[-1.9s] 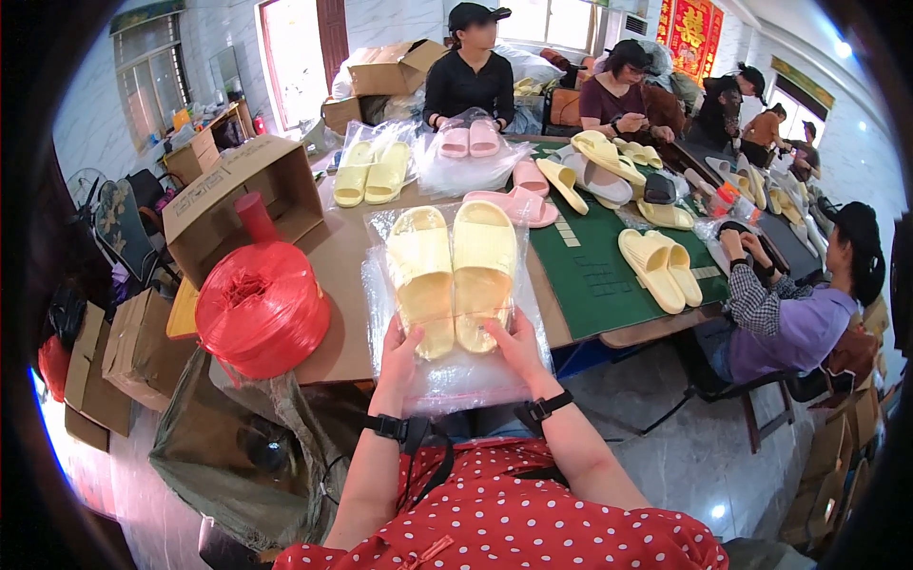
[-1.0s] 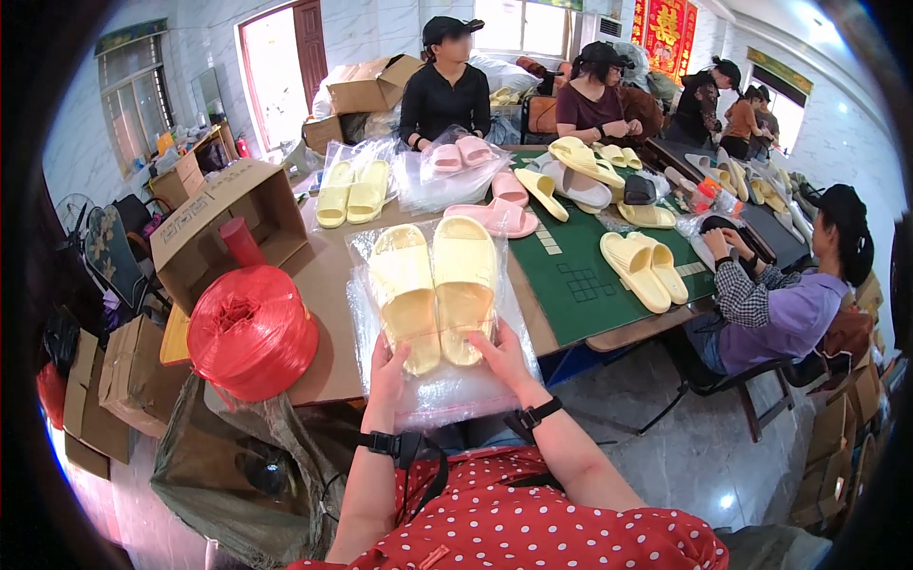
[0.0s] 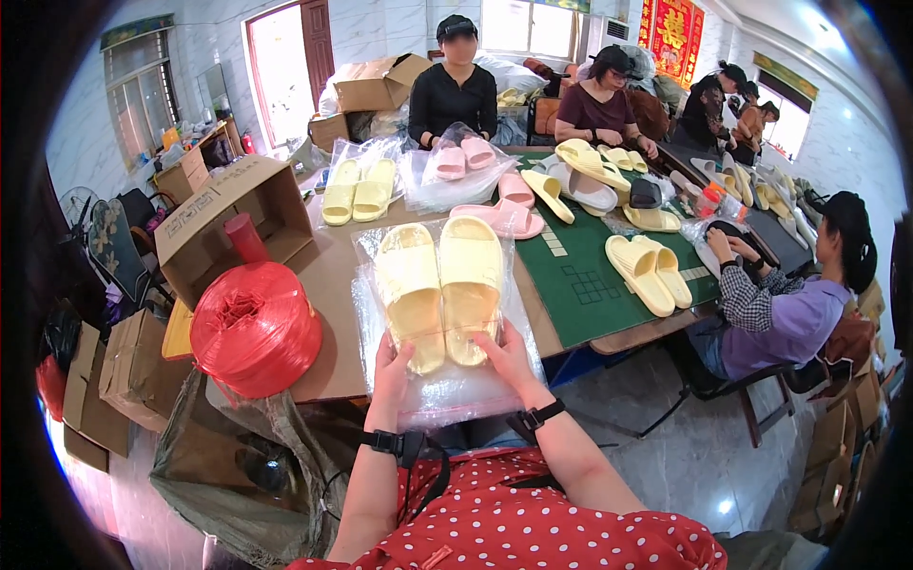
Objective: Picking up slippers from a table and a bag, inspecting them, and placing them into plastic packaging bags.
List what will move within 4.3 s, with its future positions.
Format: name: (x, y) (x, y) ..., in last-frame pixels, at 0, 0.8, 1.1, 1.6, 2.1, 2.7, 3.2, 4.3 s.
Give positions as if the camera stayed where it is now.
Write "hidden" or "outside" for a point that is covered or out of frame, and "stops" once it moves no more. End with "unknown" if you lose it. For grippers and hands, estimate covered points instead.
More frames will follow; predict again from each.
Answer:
pair of yellow slippers in clear plastic bag: (439, 292) (439, 292) (439, 298) (439, 299) (437, 300) (438, 298) (439, 299) (428, 311)

